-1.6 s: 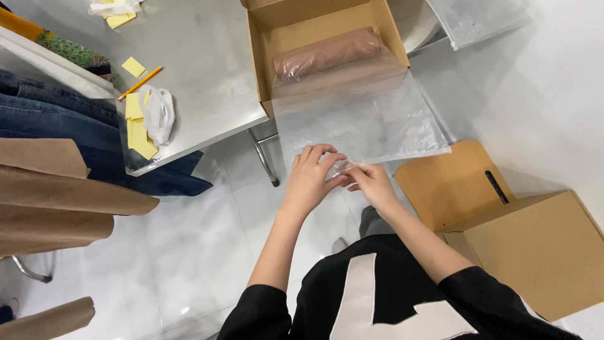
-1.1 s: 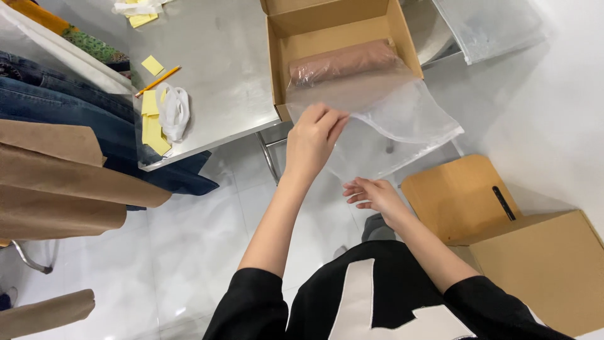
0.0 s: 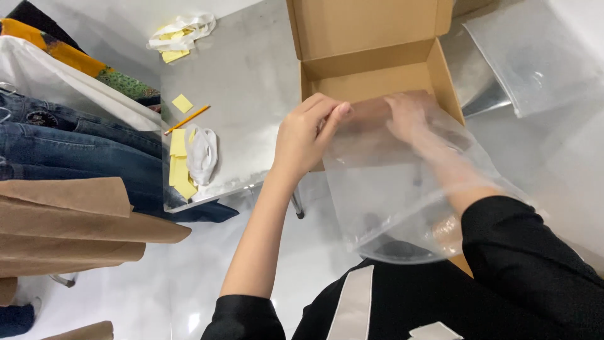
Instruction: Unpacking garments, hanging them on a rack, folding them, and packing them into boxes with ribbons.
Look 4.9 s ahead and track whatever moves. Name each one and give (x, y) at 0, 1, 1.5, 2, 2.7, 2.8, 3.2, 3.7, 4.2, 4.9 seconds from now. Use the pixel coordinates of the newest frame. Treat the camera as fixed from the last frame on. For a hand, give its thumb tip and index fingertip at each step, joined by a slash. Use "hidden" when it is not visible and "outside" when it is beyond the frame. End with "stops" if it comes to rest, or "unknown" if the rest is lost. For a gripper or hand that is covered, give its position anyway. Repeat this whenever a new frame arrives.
clear plastic zip bag: (411, 175) (432, 120) (412, 97) (355, 67) (352, 81) stops
rust-brown long-sleeved top: (377, 115) (343, 65) (351, 68) (454, 29) (426, 49) (401, 70) (362, 194) (361, 291) (395, 313) (395, 306)
left hand: (346, 107)/(348, 114) outside/(347, 1) (294, 0)/(297, 10) (242, 38)/(248, 49) (330, 55)/(323, 41) (359, 64)/(355, 56) (367, 181)/(354, 180) (364, 276)/(356, 262) (373, 281)/(380, 266) (377, 296)/(379, 272)
right hand: (387, 119)/(385, 98) (356, 65)/(339, 57) (367, 47)/(365, 43) (453, 49)/(474, 48) (417, 63)/(418, 50) (406, 87)/(397, 84) (351, 216)/(358, 180) (371, 280)/(363, 279) (400, 292)/(376, 285) (407, 276)/(389, 277)

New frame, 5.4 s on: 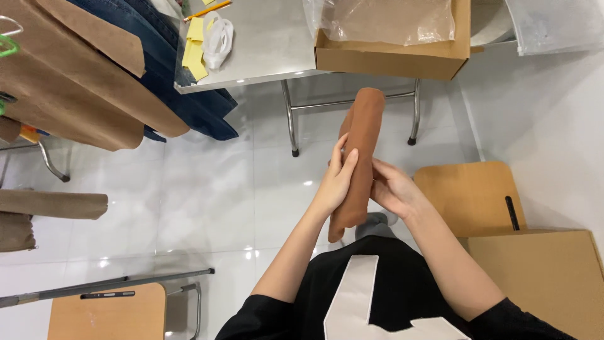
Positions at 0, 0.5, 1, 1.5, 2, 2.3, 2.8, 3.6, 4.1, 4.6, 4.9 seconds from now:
rust-brown long-sleeved top: (359, 162) (360, 166) (362, 165) (342, 167) (329, 173) (323, 163) (324, 177) (226, 153) (131, 120) (68, 126) (59, 152)
silver wire hanger: (11, 25) (11, 25) (11, 25) (11, 25) (11, 25) (11, 25) (11, 25) (11, 25) (11, 25) (11, 25) outside
left hand: (358, 150)/(350, 133) (366, 145)/(357, 137) (360, 137)/(357, 132) (339, 141)/(340, 150) (326, 139)/(337, 148) (302, 129)/(316, 125) (336, 159)/(316, 136) (194, 151)/(204, 151) (69, 166)/(82, 178) (26, 153)/(26, 142) (17, 136)/(19, 130)
right hand: (369, 156)/(358, 156) (376, 152)/(363, 151) (385, 149)/(370, 147) (340, 154)/(336, 153) (351, 157)/(353, 143) (326, 175)/(335, 149) (318, 144)/(320, 135) (229, 121)/(223, 120) (132, 45)/(131, 50) (3, 1)/outside outside

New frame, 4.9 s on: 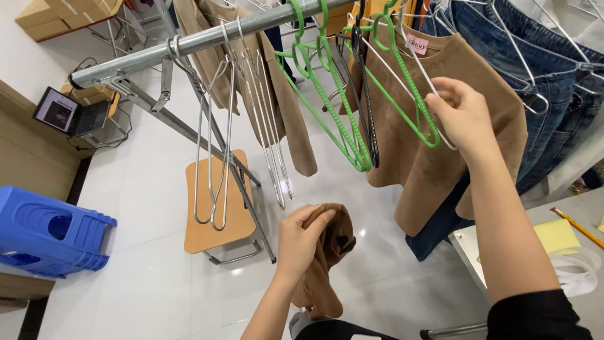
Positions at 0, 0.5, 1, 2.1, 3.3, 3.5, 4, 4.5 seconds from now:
rust-brown long-sleeved top: (326, 255) (335, 253) (400, 263) (396, 330) (367, 279) (370, 276) (372, 279) (361, 285)
silver wire hanger: (411, 76) (442, 95) (480, 140) (422, 222) (400, 221) (407, 220) (408, 228) (364, 234)
left hand: (330, 212)/(337, 207) (326, 200)/(322, 218) (387, 216)/(394, 219) (416, 284)/(417, 277) (323, 244)/(323, 240) (322, 243)/(321, 241) (310, 241)/(304, 238) (303, 260)/(294, 259)
right hand: (429, 98)/(430, 83) (442, 76)/(450, 91) (505, 211)/(494, 198) (473, 225)/(441, 228) (431, 209)/(423, 229) (446, 208)/(436, 228) (438, 206)/(430, 230) (366, 209)/(370, 229)

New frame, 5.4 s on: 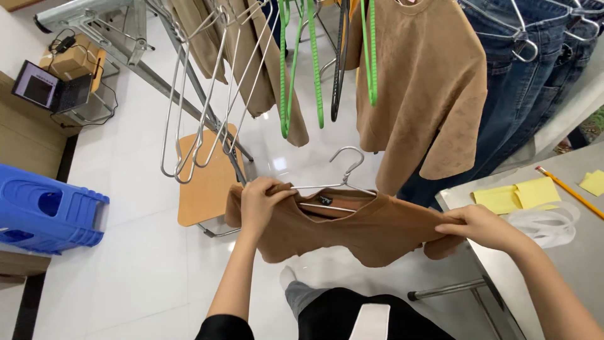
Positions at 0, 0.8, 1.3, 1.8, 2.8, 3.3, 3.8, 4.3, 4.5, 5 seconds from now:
rust-brown long-sleeved top: (344, 227) (459, 217) (404, 84) (382, 102) (403, 130) stops
silver wire hanger: (343, 187) (433, 106) outside outside hidden hidden hidden hidden hidden hidden
left hand: (293, 190)/(285, 193) (365, 162)/(368, 150) (324, 173)/(331, 166) (356, 190)/(363, 185) outside outside outside outside outside outside
right hand: (437, 229)/(446, 239) (512, 199)/(491, 180) (429, 47)/(424, 28) (407, 143)/(412, 126) outside outside outside outside outside outside

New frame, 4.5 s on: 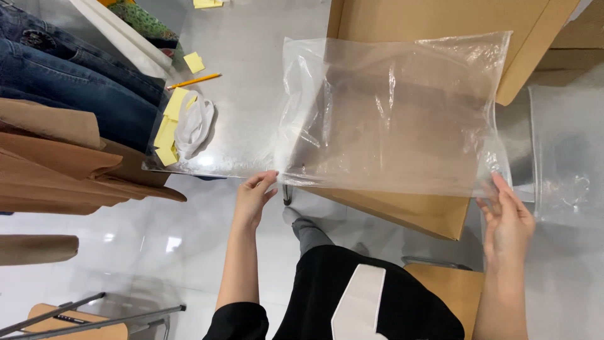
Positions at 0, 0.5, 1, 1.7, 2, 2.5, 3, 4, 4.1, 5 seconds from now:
clear plastic zip bag: (392, 115) (387, 141) (377, 158) (374, 160) (377, 170) (383, 181) (375, 188) (376, 192) (377, 190) (363, 193)
left hand: (274, 175)/(276, 175) (281, 164)/(284, 172) (264, 182)/(269, 203) (269, 207)/(265, 228) (274, 198)/(275, 191) (276, 169)/(279, 177) (270, 174)/(280, 182) (280, 191)/(277, 191) (276, 184)/(273, 184) (263, 169)/(240, 158)
right hand: (502, 193)/(494, 181) (492, 182)/(484, 192) (490, 198)/(485, 193) (495, 158)/(490, 161) (481, 162)/(497, 160) (503, 172)/(499, 176) (473, 155)/(483, 130) (286, 112)/(290, 112) (296, 115)/(300, 114) (422, 146)/(436, 137)

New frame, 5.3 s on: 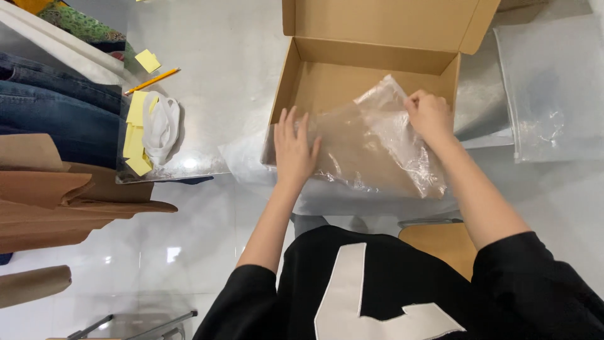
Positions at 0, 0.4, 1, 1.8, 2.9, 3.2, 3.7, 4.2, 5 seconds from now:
clear plastic zip bag: (349, 151) (375, 121) (290, 145) (277, 155) (334, 134) (328, 127) (300, 125) (290, 137) (280, 136)
left hand: (318, 139)/(306, 115) (314, 107)/(310, 101) (196, 109)/(198, 127) (152, 131)/(160, 137) (262, 155)/(260, 152) (252, 144)/(252, 140) (226, 149)/(224, 150) (219, 162)/(223, 167) (211, 180)/(209, 177)
right hand: (404, 101)/(408, 104) (448, 58)/(450, 63) (439, 63)/(431, 59) (375, 114)/(368, 117) (392, 108)/(398, 101) (390, 107)/(388, 108) (356, 147)/(353, 146) (349, 135)/(352, 140) (347, 119)/(350, 114)

